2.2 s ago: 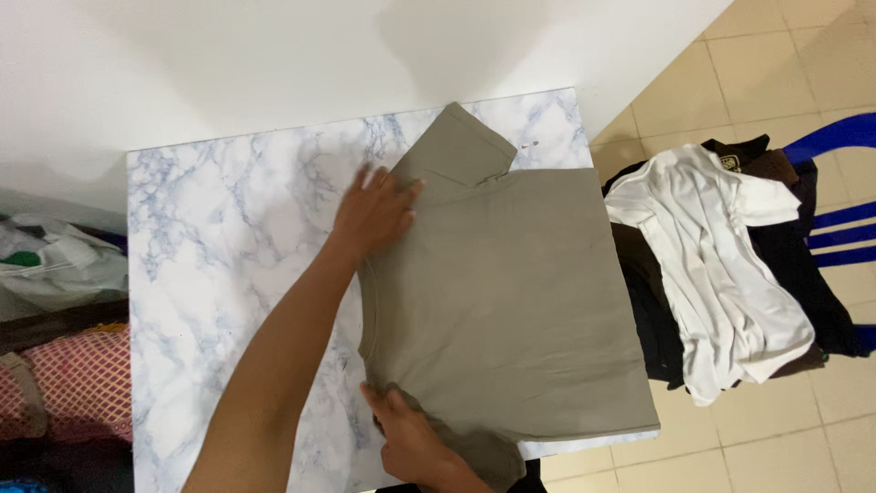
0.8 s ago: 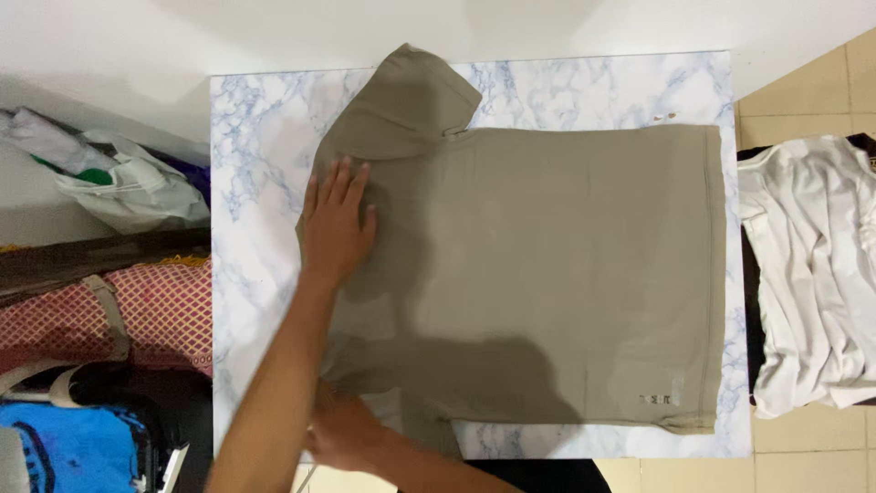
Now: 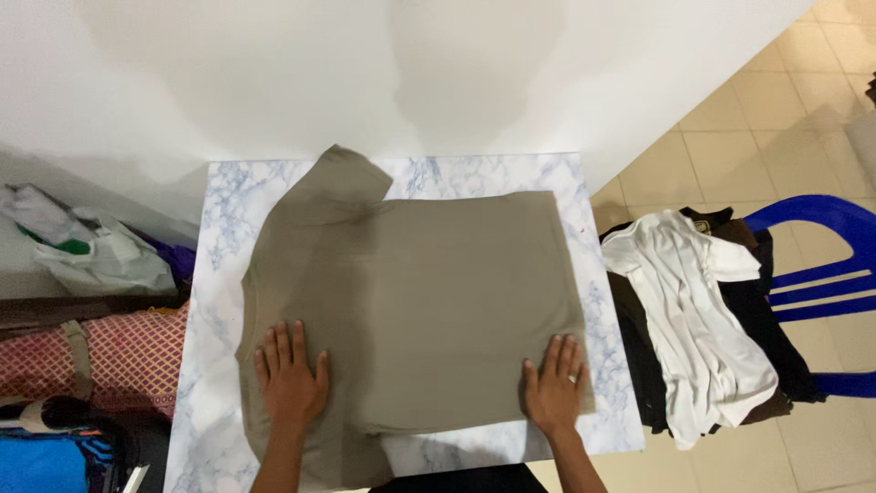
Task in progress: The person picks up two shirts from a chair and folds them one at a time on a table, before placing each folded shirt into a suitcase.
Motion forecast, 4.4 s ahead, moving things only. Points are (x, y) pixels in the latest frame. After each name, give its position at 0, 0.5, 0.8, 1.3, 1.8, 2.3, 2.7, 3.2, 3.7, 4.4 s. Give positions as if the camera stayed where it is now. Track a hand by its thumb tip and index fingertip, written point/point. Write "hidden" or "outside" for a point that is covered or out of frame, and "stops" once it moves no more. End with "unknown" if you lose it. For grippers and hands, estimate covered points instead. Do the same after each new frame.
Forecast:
olive-gray T-shirt: (418, 315) (414, 298) (415, 299) (412, 306) (410, 306) (413, 304) (412, 304) (412, 307) (415, 285) (411, 277)
left hand: (321, 355)/(293, 324) (344, 385)/(316, 360) (348, 384)/(321, 356) (347, 391)/(320, 364) (305, 448)/(244, 479) (326, 462)/(313, 469) (291, 450)/(289, 436) (260, 405)/(245, 394) (239, 318)/(257, 306) (272, 365)/(236, 350)
right hand: (529, 364)/(559, 338) (537, 372)/(563, 341) (541, 369)/(564, 337) (544, 371)/(565, 340) (554, 391)/(592, 369) (564, 390)/(594, 382) (566, 393)/(598, 374) (587, 382)/(597, 365) (601, 341)/(593, 323) (585, 337)/(599, 330)

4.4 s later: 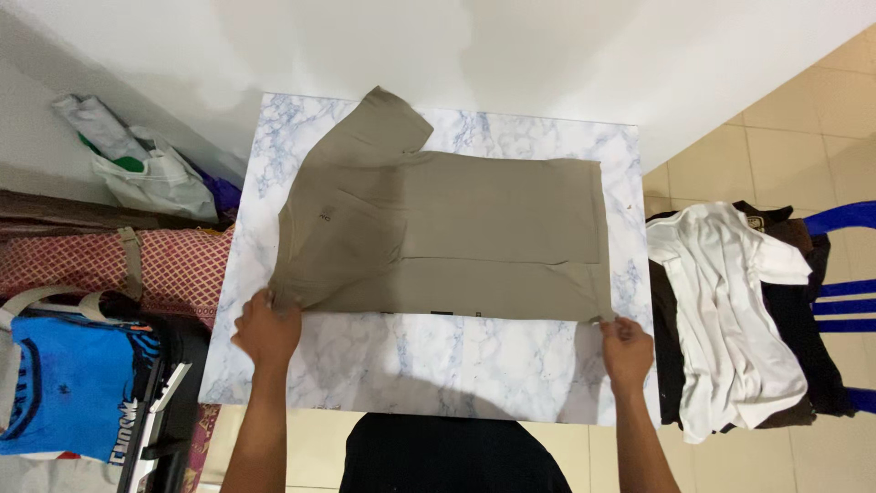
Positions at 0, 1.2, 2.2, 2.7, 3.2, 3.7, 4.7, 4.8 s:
olive-gray T-shirt: (442, 240) (440, 273) (428, 266) (412, 267) (414, 265) (401, 272) stops
left hand: (300, 303)/(269, 283) (293, 328)/(274, 314) (296, 320)/(276, 292) (286, 334)/(266, 298) (323, 321)/(314, 284) (298, 302)/(299, 270) (284, 281)/(289, 268) (281, 304)/(284, 289)
right hand: (604, 323)/(618, 319) (586, 347)/(610, 318) (420, 289)/(428, 266) (367, 281)/(370, 250) (430, 313)/(454, 279) (546, 337)/(549, 303) (360, 290)/(359, 279) (354, 307)/(353, 297)

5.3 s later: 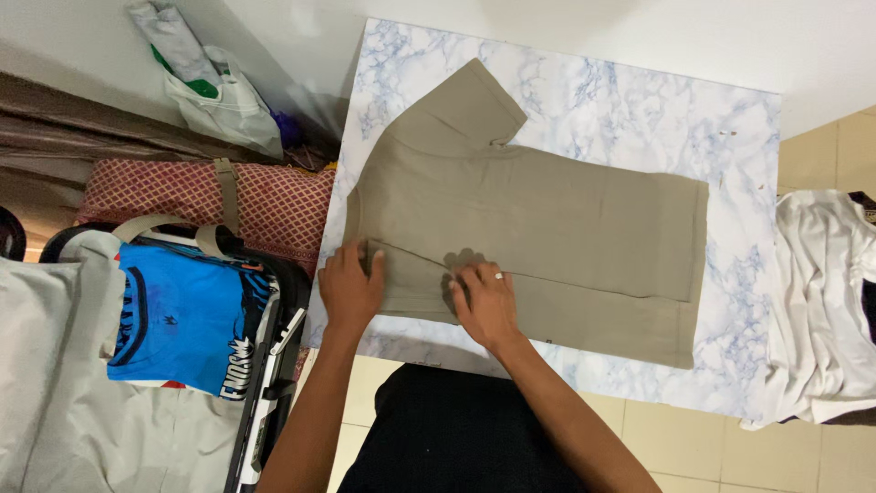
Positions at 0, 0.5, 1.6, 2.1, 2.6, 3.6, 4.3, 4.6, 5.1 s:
left hand: (379, 255)/(364, 242) (378, 264)/(376, 244) (392, 281)/(378, 236) (423, 290)/(419, 248) (411, 258)/(410, 248) (431, 244)/(419, 225) (452, 272)/(439, 237) (453, 276)/(441, 239) (449, 246)/(445, 221)
right hand: (453, 285)/(457, 274) (466, 266)/(469, 263) (451, 294)/(466, 256) (468, 303)/(486, 261) (665, 310)/(661, 286) (684, 291)/(709, 275) (631, 297)/(663, 275) (639, 298)/(679, 280) (655, 290)/(691, 272)

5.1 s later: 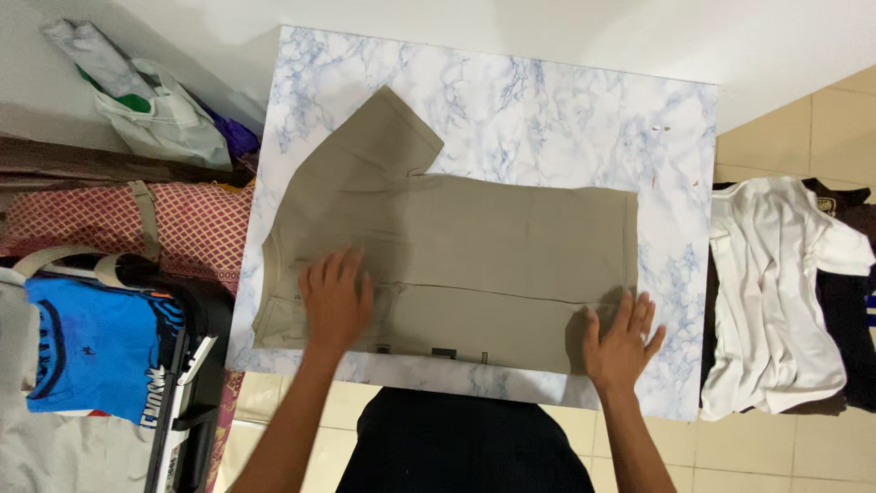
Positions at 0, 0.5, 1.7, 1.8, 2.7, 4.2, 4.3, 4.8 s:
olive-gray T-shirt: (443, 268) (435, 277) (438, 312) (437, 312) (449, 313) (448, 313) (442, 311) (432, 318)
left hand: (365, 277)/(360, 250) (404, 147)/(426, 124) (335, 279)/(320, 272) (340, 296)/(325, 294) (352, 365)/(334, 352) (302, 333)/(318, 302) (307, 329)/(328, 304) (301, 299)/(321, 283)
right hand: (592, 314)/(633, 293) (611, 215)/(609, 186) (628, 293)/(625, 276) (628, 307)/(623, 291) (597, 336)/(609, 308) (380, 359)/(377, 349) (366, 354)/(361, 341) (366, 340)/(368, 332)

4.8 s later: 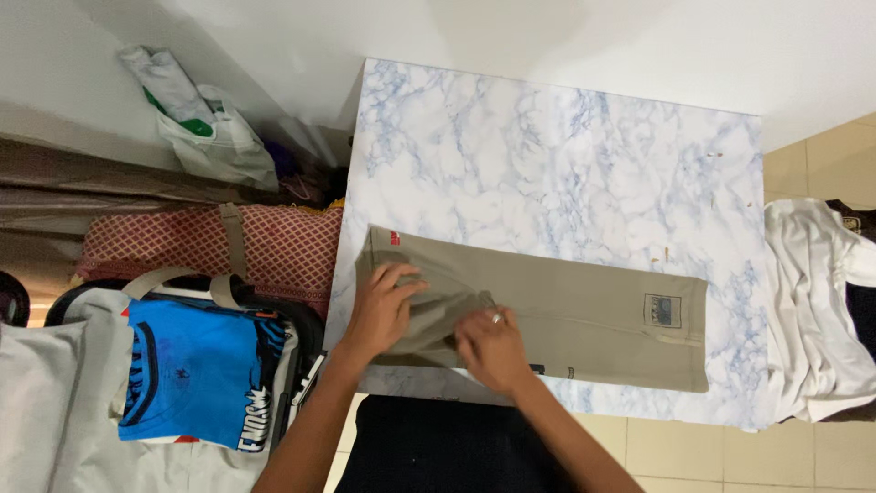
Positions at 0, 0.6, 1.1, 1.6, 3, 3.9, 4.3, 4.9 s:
olive-gray T-shirt: (531, 315) (534, 315) (531, 312) (530, 303) (520, 303) (538, 237) (539, 224) (540, 234)
left hand: (402, 299)/(422, 283) (400, 285)/(414, 267) (395, 279)/(401, 256) (396, 271)/(386, 244) (439, 276)/(432, 243) (466, 210)/(457, 177) (465, 200)/(456, 167) (463, 215)/(453, 182)
right hand: (463, 338)/(462, 331) (473, 263)/(485, 232) (477, 283)/(487, 257) (471, 284)/(473, 261) (503, 290)/(527, 256) (613, 229)/(639, 208) (614, 215)/(640, 193) (616, 229)/(639, 208)

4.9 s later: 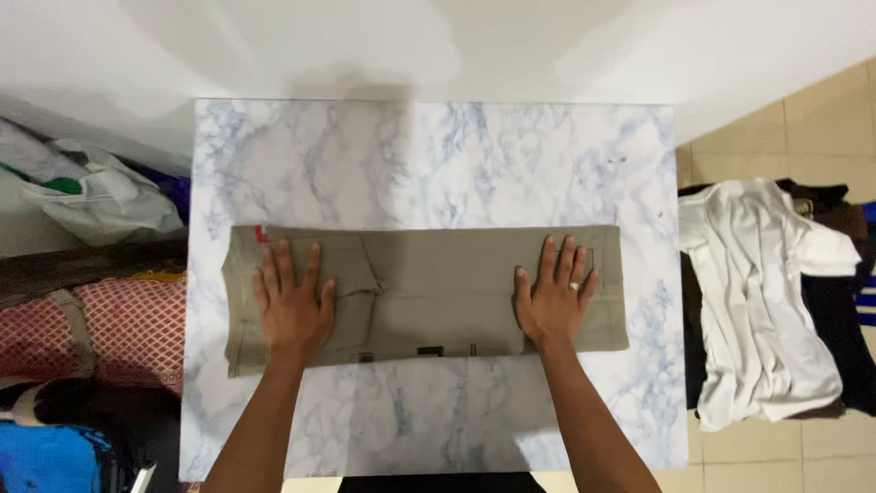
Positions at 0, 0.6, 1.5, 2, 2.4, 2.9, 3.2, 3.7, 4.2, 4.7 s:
olive-gray T-shirt: (426, 293) (426, 305) (434, 307) (436, 307) (448, 306) (429, 296) (428, 299) (426, 298) (426, 296) (430, 290)
left hand: (330, 284)/(314, 247) (329, 294)/(309, 255) (489, 308)/(495, 268) (491, 308)/(495, 264) (504, 314)/(506, 270) (511, 319)/(512, 271) (511, 318)/(506, 270) (449, 297)/(427, 256) stops
right hand: (523, 273)/(552, 241) (519, 278)/(548, 244) (562, 307)/(589, 273) (559, 305)/(590, 271) (558, 305)/(594, 269) (568, 289)/(585, 254) (541, 280)/(556, 248) (525, 274)/(546, 245) (472, 298)/(479, 253) (580, 289)/(607, 258)

